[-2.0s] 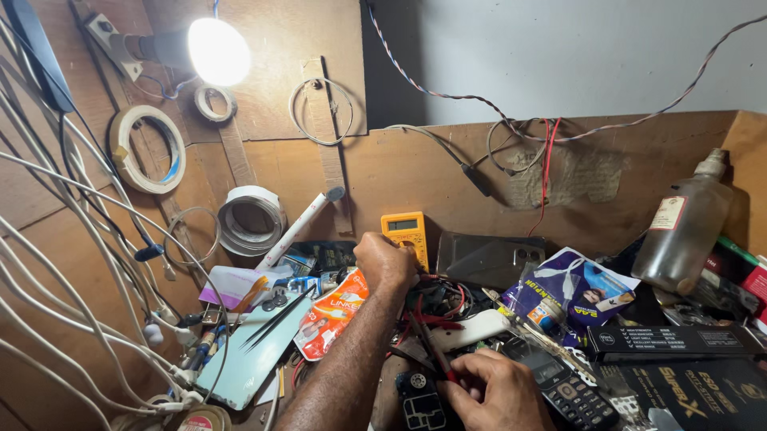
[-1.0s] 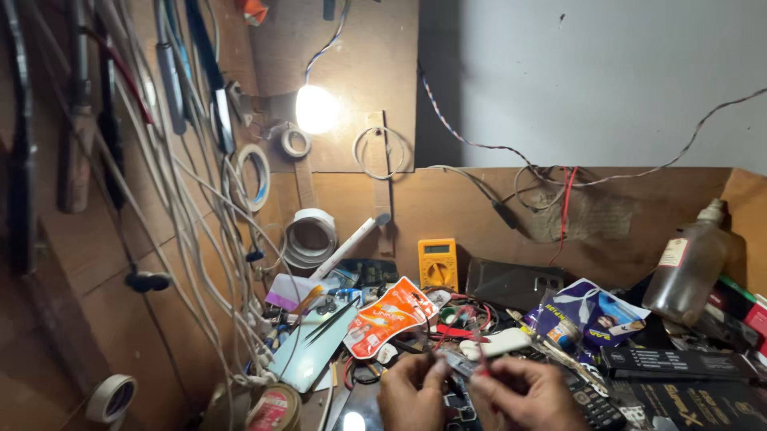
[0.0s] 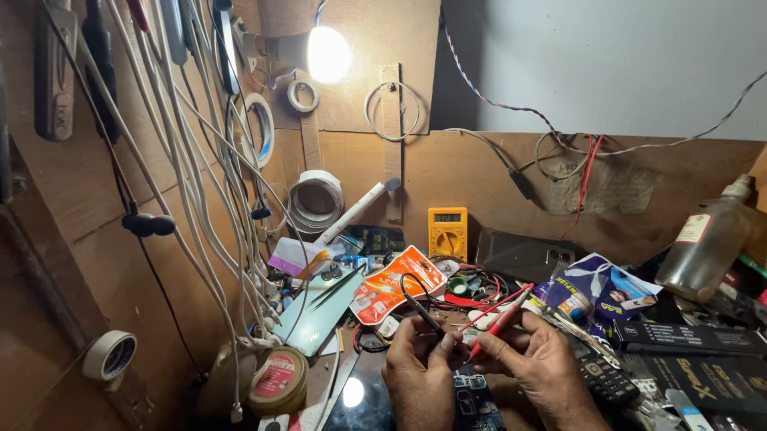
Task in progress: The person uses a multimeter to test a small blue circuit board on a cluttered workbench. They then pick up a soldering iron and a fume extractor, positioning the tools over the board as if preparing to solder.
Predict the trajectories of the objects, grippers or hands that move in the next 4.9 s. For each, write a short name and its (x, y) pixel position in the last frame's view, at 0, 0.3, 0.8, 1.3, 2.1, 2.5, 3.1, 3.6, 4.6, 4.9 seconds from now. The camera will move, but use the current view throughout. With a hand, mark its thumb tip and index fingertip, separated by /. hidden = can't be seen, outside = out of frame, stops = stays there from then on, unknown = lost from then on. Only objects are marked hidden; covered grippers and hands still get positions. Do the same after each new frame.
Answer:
red multimeter probe: (499, 323) (500, 324) (515, 338) (515, 341) (498, 339) (501, 343) (504, 322) (446, 320) (424, 317) (423, 324)
black multimeter probe with pale wrap: (429, 320) (428, 319) (409, 335) (412, 341) (418, 331) (417, 332) (437, 320) (466, 312) (506, 321) (508, 329)
left hand: (449, 336)/(439, 319) (449, 338)/(443, 321) (431, 353)/(417, 335) (435, 361)/(411, 336) (436, 344)/(422, 329) (437, 346)/(423, 331) (444, 336)/(432, 310) (470, 340)/(455, 313) (440, 336)/(434, 329) (442, 341)/(435, 333)
right hand: (485, 340)/(485, 325) (485, 340)/(483, 323) (499, 350)/(501, 342) (496, 357)/(503, 351) (480, 348)/(487, 341) (481, 350)/(490, 345) (491, 337)/(492, 319) (487, 345)/(473, 339) (492, 341)/(487, 334) (485, 349)/(483, 347)

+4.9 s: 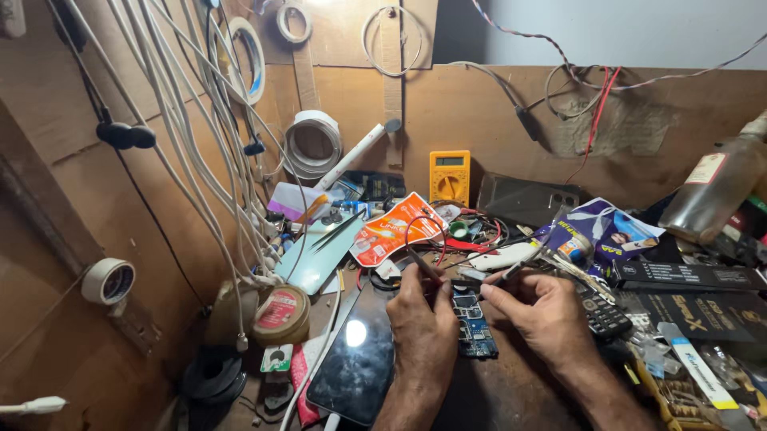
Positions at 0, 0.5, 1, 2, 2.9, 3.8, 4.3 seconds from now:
red multimeter probe: (425, 268) (430, 273) (432, 273) (442, 274) stops
black multimeter probe with pale wrap: (512, 273) (496, 277) (501, 277) (513, 273) (528, 270) (498, 249) (517, 272)
right hand: (488, 293)/(485, 291) (479, 298)/(478, 293) (482, 297)/(480, 294) (483, 294)/(486, 290) (498, 287)/(498, 282) (492, 286)/(490, 278) (493, 291)/(493, 287)

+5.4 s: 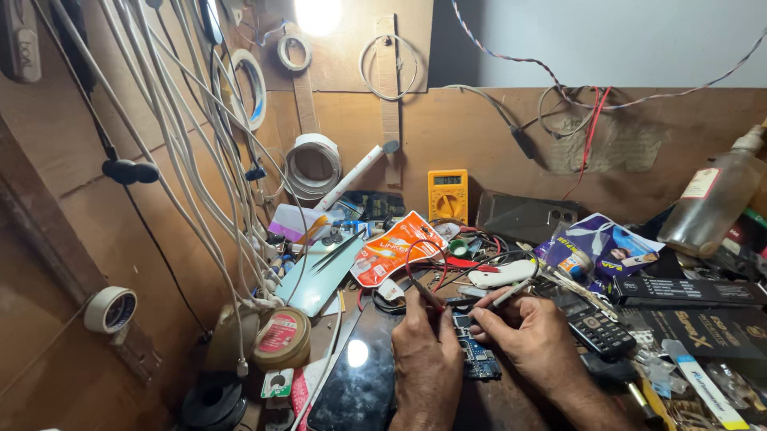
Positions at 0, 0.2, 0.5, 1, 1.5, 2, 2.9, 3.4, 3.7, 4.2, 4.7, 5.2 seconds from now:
black multimeter probe with pale wrap: (506, 296) (505, 297) (515, 291) (586, 310) (532, 330) stops
right hand: (478, 314)/(476, 312) (478, 315)/(476, 313) (494, 304)/(489, 310) (554, 318)/(550, 318) (499, 342)/(498, 341) (498, 345)/(500, 343) (497, 346)/(498, 342) (500, 348)/(498, 341) (492, 352)/(493, 342) stops

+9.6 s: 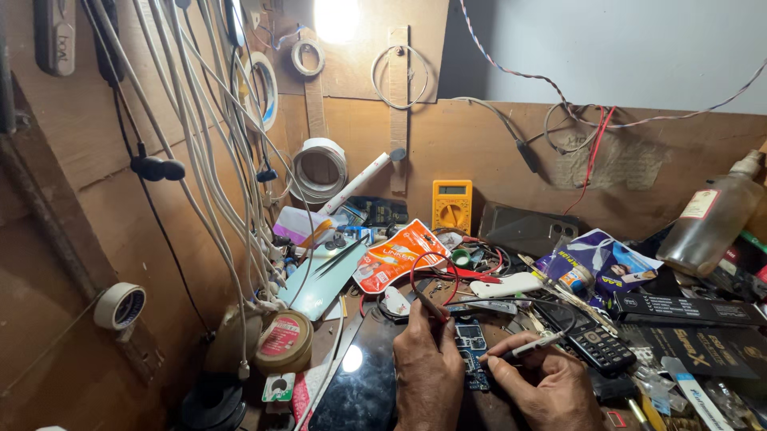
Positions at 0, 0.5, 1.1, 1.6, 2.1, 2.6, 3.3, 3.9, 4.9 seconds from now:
red multimeter probe: (431, 308) (431, 308) (430, 309) (429, 311) (429, 312) (423, 332) (425, 311) stops
black multimeter probe with pale wrap: (529, 347) (528, 348) (527, 348) (523, 348) (523, 349) (517, 359) (521, 348) (525, 345) (541, 340)
left hand: (451, 322)/(439, 304) (450, 324)/(441, 313) (448, 324)/(440, 314) (449, 322)/(439, 314) (449, 324)/(440, 315) (445, 332)/(435, 320) (447, 323)/(438, 315) stops
right hand: (494, 365)/(495, 356) (492, 364)/(496, 357) (492, 365)/(489, 358) (489, 365)/(487, 358) (489, 365)/(487, 359) (486, 368)/(487, 359) (487, 363)/(492, 355) (488, 359)/(488, 356) (505, 345)/(507, 345)

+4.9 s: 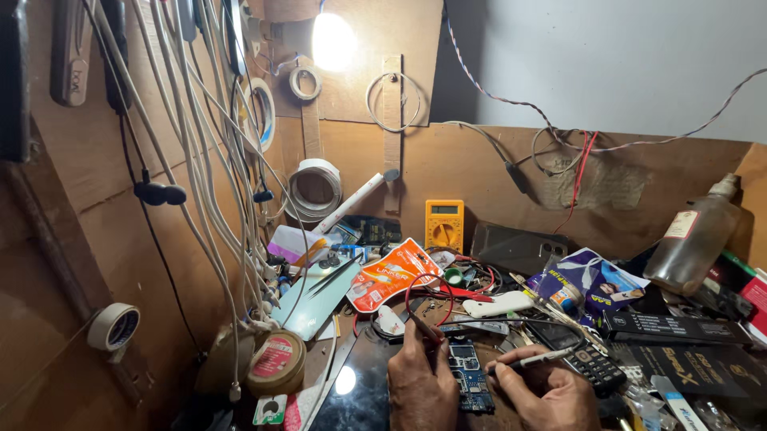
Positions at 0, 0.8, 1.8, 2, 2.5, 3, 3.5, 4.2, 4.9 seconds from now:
right hand: (500, 365)/(502, 365) (501, 378)/(500, 374) (497, 380)/(499, 377) (493, 382)/(496, 378) (490, 384)/(493, 380) (492, 383)/(494, 380) (493, 383)/(495, 382) (493, 380)/(495, 380) (492, 376)/(493, 376)

